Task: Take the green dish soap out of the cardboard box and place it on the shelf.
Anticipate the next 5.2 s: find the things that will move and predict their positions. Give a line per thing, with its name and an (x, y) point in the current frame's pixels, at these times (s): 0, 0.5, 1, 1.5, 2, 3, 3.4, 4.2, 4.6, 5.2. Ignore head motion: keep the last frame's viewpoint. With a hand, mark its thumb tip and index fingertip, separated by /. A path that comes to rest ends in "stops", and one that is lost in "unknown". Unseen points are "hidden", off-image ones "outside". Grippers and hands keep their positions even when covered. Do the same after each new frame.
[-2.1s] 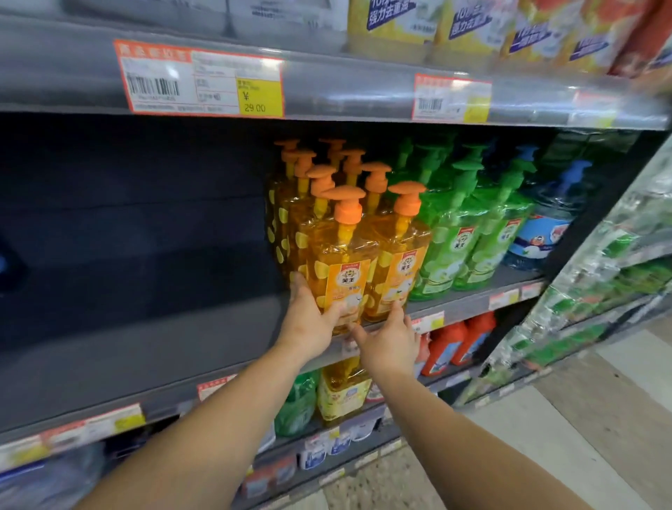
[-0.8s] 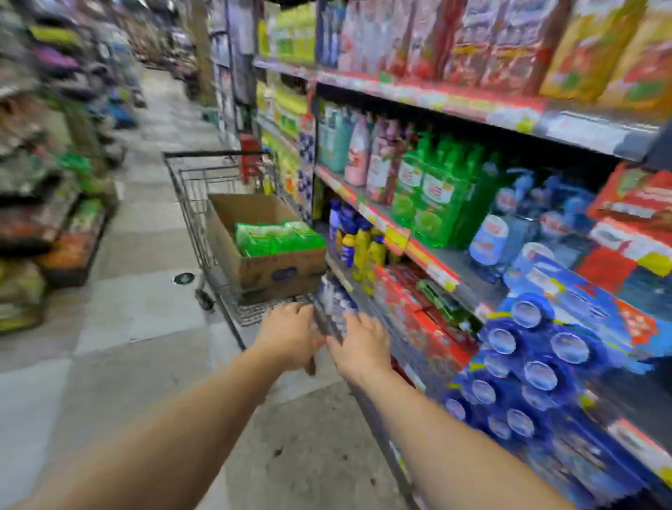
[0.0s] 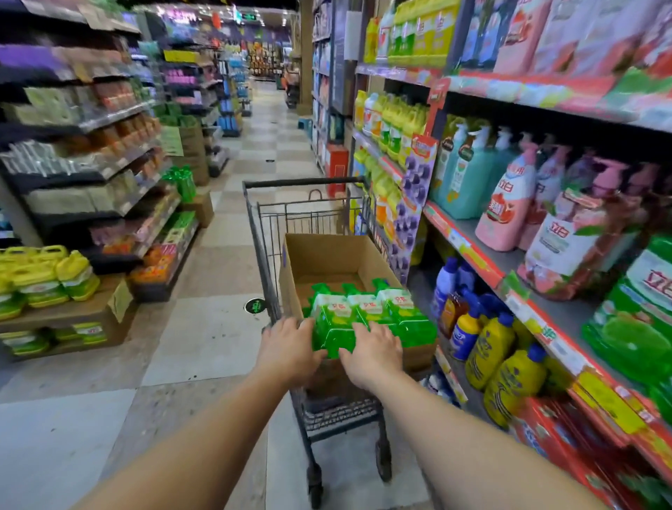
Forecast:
green dish soap pump bottle: (334, 323) (334, 323) (338, 334) (337, 329) (337, 324) (377, 273) (593, 452) hidden hidden hidden
left hand: (328, 346)/(310, 315) (340, 300)/(320, 286) (343, 304)/(316, 288) (343, 305)/(317, 289) (343, 302)/(314, 295) (391, 264)/(378, 236) (644, 451)/(612, 362) unknown
right hand: (339, 344)/(355, 321) (357, 313)/(368, 299) (341, 313)/(359, 300) (341, 316)/(355, 306) (341, 314)/(356, 306) (366, 290)/(391, 288) (548, 468)/(597, 483) unknown

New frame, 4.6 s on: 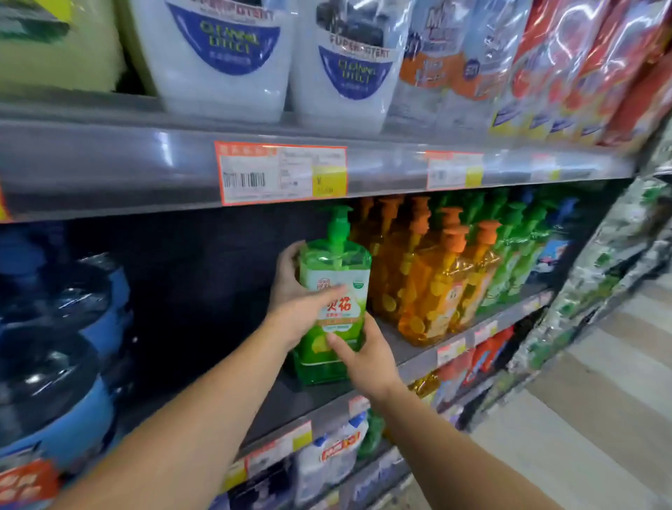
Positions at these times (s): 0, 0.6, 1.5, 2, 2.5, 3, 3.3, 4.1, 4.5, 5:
green dish soap pump bottle: (332, 305) (327, 271) (320, 255) (320, 249) (323, 245) stops
left hand: (345, 293)/(311, 246) (322, 273)/(295, 229) (313, 293)/(294, 269) (306, 298)/(293, 287) (304, 304)/(291, 291) outside/(181, 470) unknown
right hand: (327, 335)/(343, 311) (324, 301)/(336, 275) (330, 292)/(335, 280) (329, 299)/(331, 277) (329, 313)/(325, 282) (221, 496)/(207, 459) unknown

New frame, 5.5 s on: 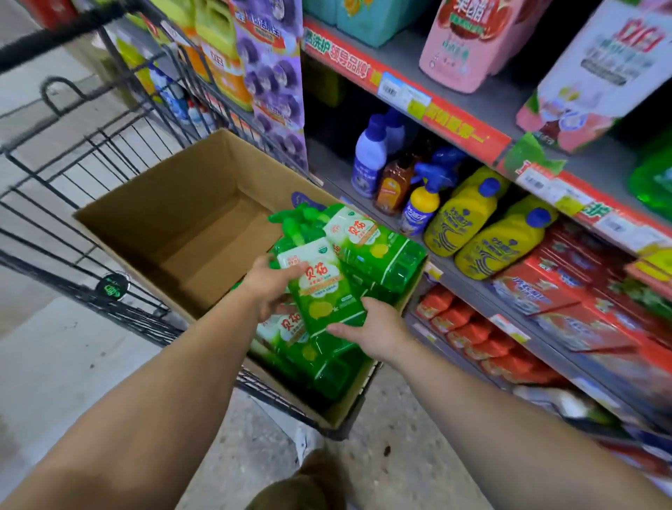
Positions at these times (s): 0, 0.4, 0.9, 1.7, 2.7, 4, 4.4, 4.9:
green dish soap pump bottle: (320, 289) (427, 305) outside outside outside outside outside outside
left hand: (309, 264)/(287, 259) (420, 293)/(382, 247) outside unknown
right hand: (326, 329)/(345, 315) (420, 377)/(447, 325) outside outside outside outside outside outside

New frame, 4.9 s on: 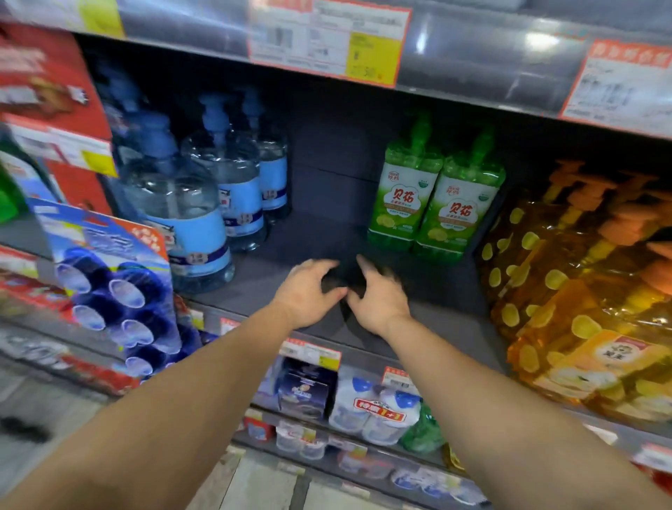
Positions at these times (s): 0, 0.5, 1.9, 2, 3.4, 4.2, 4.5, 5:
green dish soap pump bottle: hidden outside outside outside outside outside (335, 307) (429, 261)
left hand: (343, 290)/(336, 263) outside outside outside outside outside/(71, 445) (308, 294)/(329, 227) (423, 248)/(420, 207)
right hand: (347, 290)/(359, 255) outside outside outside outside outside (311, 348)/(375, 342) (395, 299)/(432, 289)

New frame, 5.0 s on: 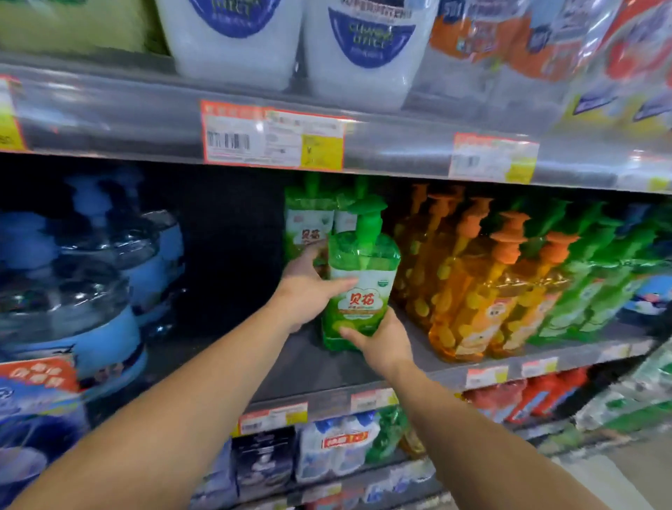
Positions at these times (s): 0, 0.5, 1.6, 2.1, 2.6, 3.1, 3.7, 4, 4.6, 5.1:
green dish soap pump bottle: (360, 286) (374, 263) (362, 241) (363, 235) stops
left hand: (356, 278)/(339, 244) (354, 305)/(330, 273) (345, 337)/(318, 315) (334, 336)/(307, 314) outside unknown
right hand: (339, 328)/(364, 308) (359, 304)/(381, 279) (348, 279)/(368, 262) (342, 303)/(363, 275) outside unknown

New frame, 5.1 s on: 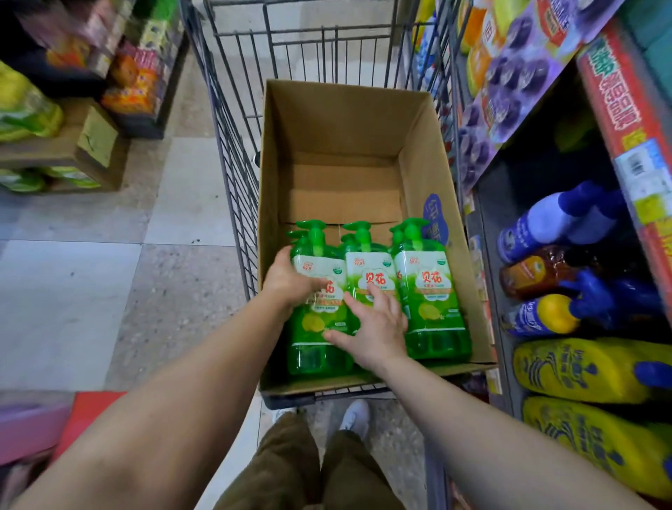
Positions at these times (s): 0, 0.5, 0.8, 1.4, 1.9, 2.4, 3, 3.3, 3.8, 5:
green dish soap pump bottle: (318, 307) (317, 310) (325, 300) (419, 399) hidden hidden hidden hidden hidden hidden
left hand: (325, 283)/(294, 250) (334, 282)/(305, 267) (338, 285)/(315, 249) (407, 442)/(434, 340) unknown
right hand: (324, 328)/(345, 289) (329, 339)/(349, 296) (319, 351)/(363, 293) (343, 442)/(413, 422) unknown

